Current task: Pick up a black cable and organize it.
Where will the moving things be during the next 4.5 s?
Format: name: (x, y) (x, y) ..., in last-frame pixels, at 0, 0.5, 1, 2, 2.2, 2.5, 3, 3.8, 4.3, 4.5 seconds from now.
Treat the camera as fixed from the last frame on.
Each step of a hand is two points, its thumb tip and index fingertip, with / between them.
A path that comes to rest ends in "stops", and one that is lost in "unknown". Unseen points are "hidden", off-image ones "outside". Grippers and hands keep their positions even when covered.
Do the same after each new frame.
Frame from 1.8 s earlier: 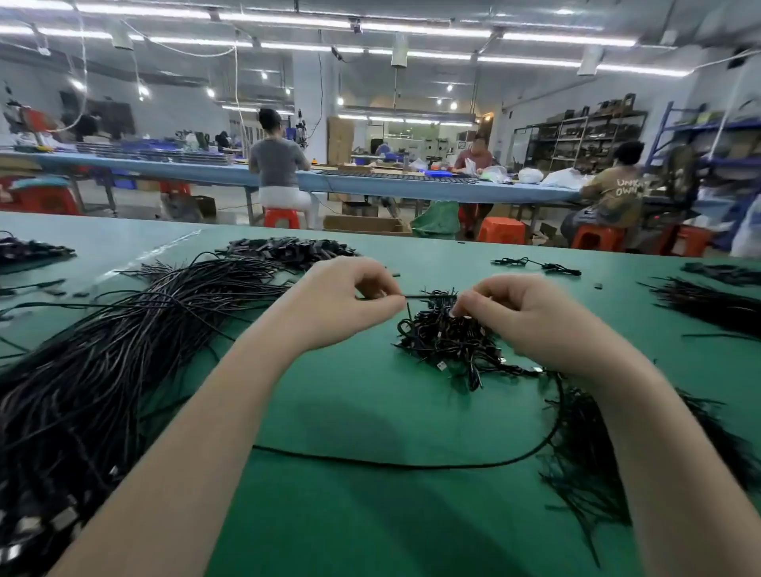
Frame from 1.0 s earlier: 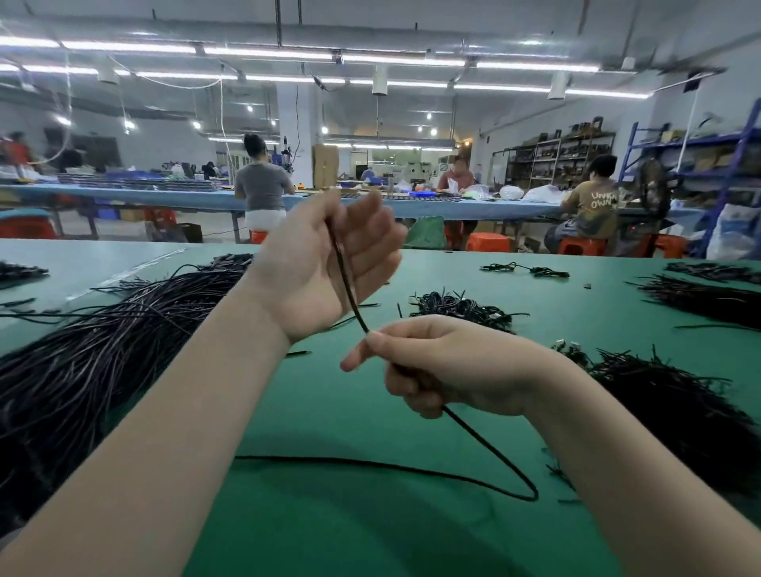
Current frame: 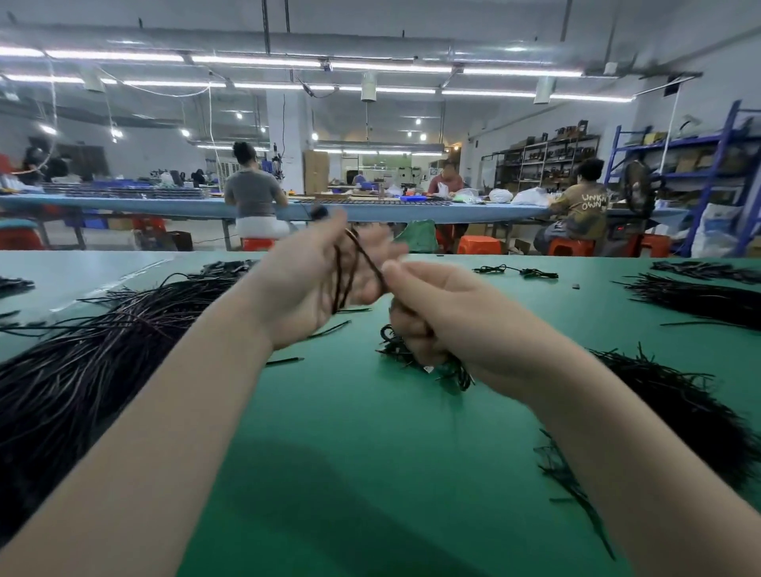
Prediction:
black USB cable: (348, 268) (366, 322) (378, 321) (391, 347) (391, 351) (391, 356) (401, 378) (410, 383) (430, 379) (393, 369)
left hand: (348, 209)/(400, 239) (389, 269)/(415, 324) (385, 264)/(389, 287) (397, 309)/(403, 338) (396, 309)/(400, 340) (398, 320)/(401, 351) (406, 350)/(422, 375) (402, 380)/(394, 379) (428, 384)/(411, 395) (392, 372)/(378, 393)
right hand: (384, 264)/(372, 307) (406, 267)/(405, 305) (382, 332)/(379, 346) (367, 357)/(374, 381) (364, 362)/(371, 380) (377, 362)/(385, 383) (397, 387)/(401, 378) (415, 384)/(426, 395) (427, 376)/(443, 369) (489, 396)/(489, 349)

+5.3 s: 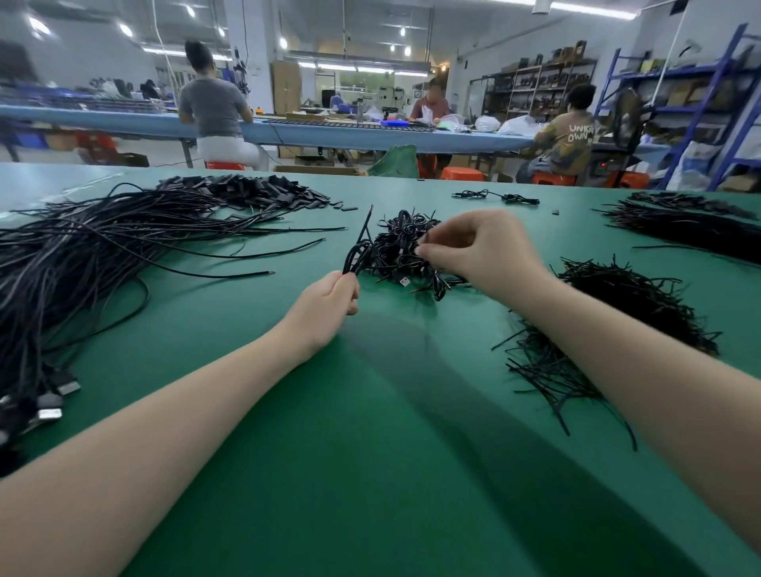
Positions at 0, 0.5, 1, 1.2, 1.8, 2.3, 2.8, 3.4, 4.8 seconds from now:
black USB cable: (352, 264) (358, 270) (378, 273) (385, 281) (408, 304) (397, 269) (365, 257) (373, 259) (365, 266)
black twist tie: (419, 244) (366, 243) hidden hidden hidden hidden hidden hidden hidden
left hand: (351, 281)/(349, 296) (365, 281)/(364, 295) (372, 288)/(359, 300) (380, 292)/(365, 292) (393, 300)/(373, 302) (394, 276)/(393, 293) (362, 258)/(368, 266) (368, 265)/(373, 278) (360, 261)/(361, 278)
right hand: (414, 247)/(419, 243) (362, 269)/(364, 266) (352, 275)/(354, 270) (361, 283)/(366, 283) (377, 292)/(383, 293) (388, 270)/(396, 265) (368, 270)/(379, 278) (367, 280)/(370, 287) (371, 283)/(370, 285)

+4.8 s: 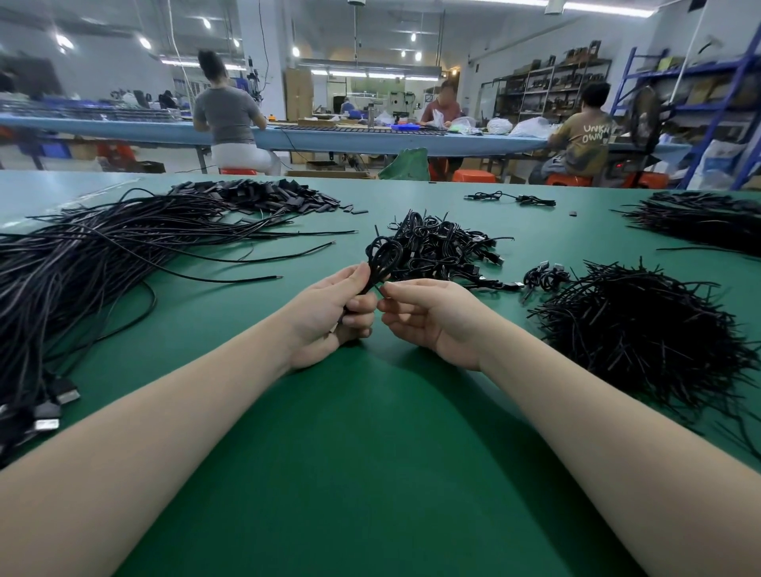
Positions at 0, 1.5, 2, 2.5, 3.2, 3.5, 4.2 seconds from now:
black USB cable: (375, 271) (384, 247) (375, 260) (377, 239) (361, 227) (379, 239) (373, 277)
black twist tie: hidden (386, 249) (384, 257) (381, 243) (375, 234) (383, 239) hidden
left hand: (369, 266)/(370, 283) (376, 245)/(382, 226) (379, 253)/(380, 263) (362, 237)/(388, 201) (359, 220)/(377, 225) (380, 223)/(387, 220) (353, 268)/(360, 279)
right hand: (380, 289)/(380, 291) (391, 252)/(396, 259) (397, 248)/(396, 254) (384, 243)/(391, 246) (390, 245)/(388, 248) (389, 245)/(392, 249) (388, 272)/(387, 274)

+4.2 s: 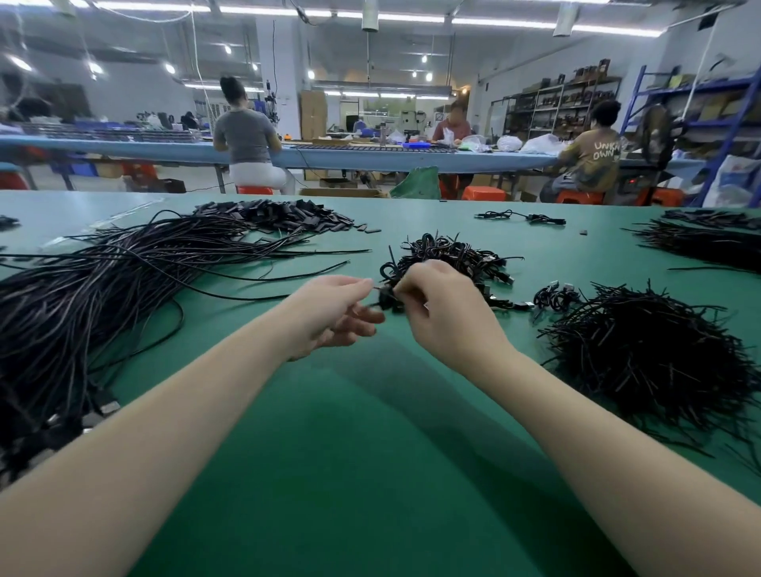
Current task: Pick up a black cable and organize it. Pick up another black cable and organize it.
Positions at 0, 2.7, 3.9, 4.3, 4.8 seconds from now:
black USB cable: hidden (335, 186) (448, 420) (432, 355) (354, 250)
left hand: (370, 289)/(376, 299) (379, 97)/(369, 136) (347, 132)/(313, 155) (340, 158)/(394, 184) (384, 218)/(397, 285)
right hand: (403, 294)/(402, 295) (362, 240)/(385, 177) (371, 310)/(388, 358) (385, 210)/(369, 240) (422, 208)/(413, 239)

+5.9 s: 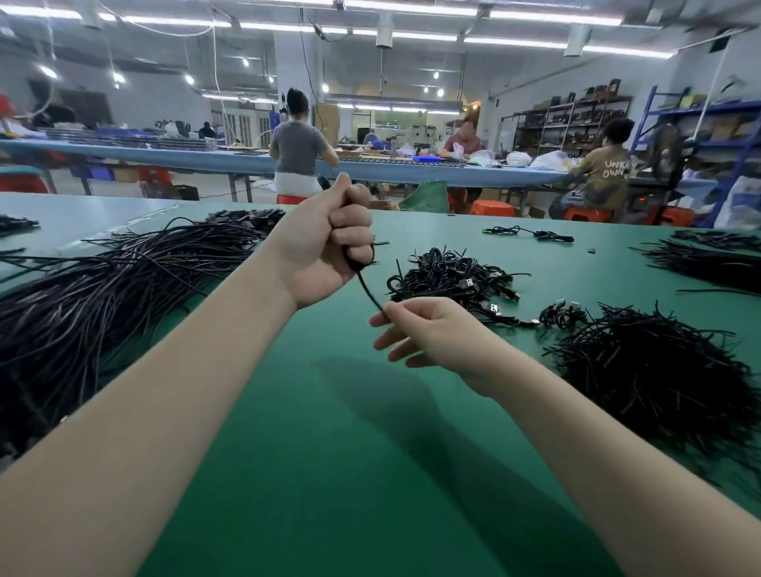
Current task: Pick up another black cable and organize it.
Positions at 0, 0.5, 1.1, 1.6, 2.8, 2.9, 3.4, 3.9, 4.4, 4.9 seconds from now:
black USB cable: (356, 262) (387, 293) (400, 301) (409, 305) (429, 343) (430, 344) (384, 303) (384, 302) (408, 312) (426, 326)
black twist tie: hidden hidden hidden hidden hidden hidden hidden hidden (425, 339) (450, 346)
left hand: (350, 176)/(360, 196) (396, 245)/(400, 276) (405, 263)/(418, 292) (406, 268)/(424, 290) (430, 340)/(411, 337) (424, 337)/(410, 343) (383, 311)/(370, 341) (387, 310)/(374, 338) (421, 320)/(407, 337) (425, 326)/(409, 323)
right hand: (383, 301)/(367, 325) (397, 299)/(389, 303) (382, 304)/(394, 329) (388, 305)/(401, 309) (421, 344)/(446, 358) (420, 347)/(446, 356) (533, 359)/(549, 339) (515, 349)/(528, 344) (413, 303)/(411, 298) (416, 300)/(401, 303)

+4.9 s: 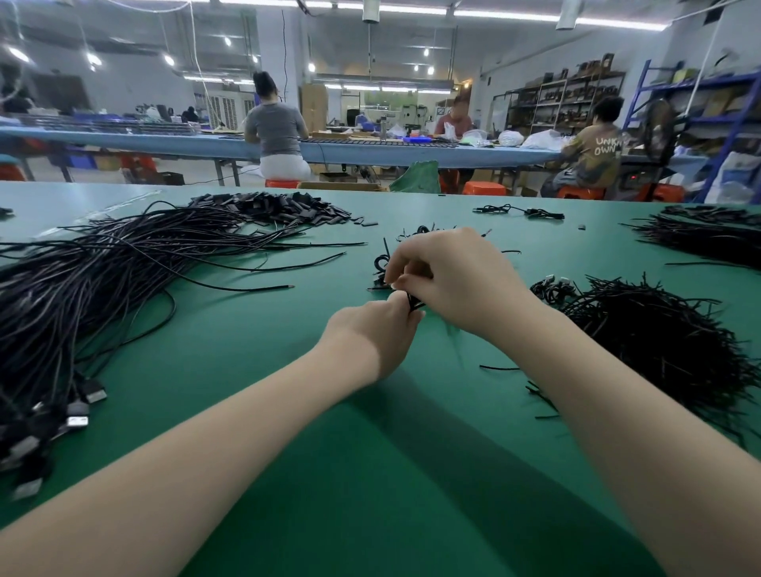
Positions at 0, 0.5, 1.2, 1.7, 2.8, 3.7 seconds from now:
black USB cable: (413, 302) (476, 346) (392, 274) (399, 275) (395, 246) (396, 245)
black twist tie: (434, 319) (462, 326) (397, 289) (403, 295) (403, 258) (403, 249)
left hand: (410, 301)/(395, 300) (462, 343)/(436, 340) (384, 279)/(388, 286) (395, 283)/(400, 290) (401, 251)/(406, 250) (402, 239)/(397, 255)
right hand: (399, 273)/(384, 276) (453, 322)/(465, 301) (397, 284)/(401, 278) (401, 294)/(404, 304) (404, 262)/(399, 266) (412, 252)/(406, 255)

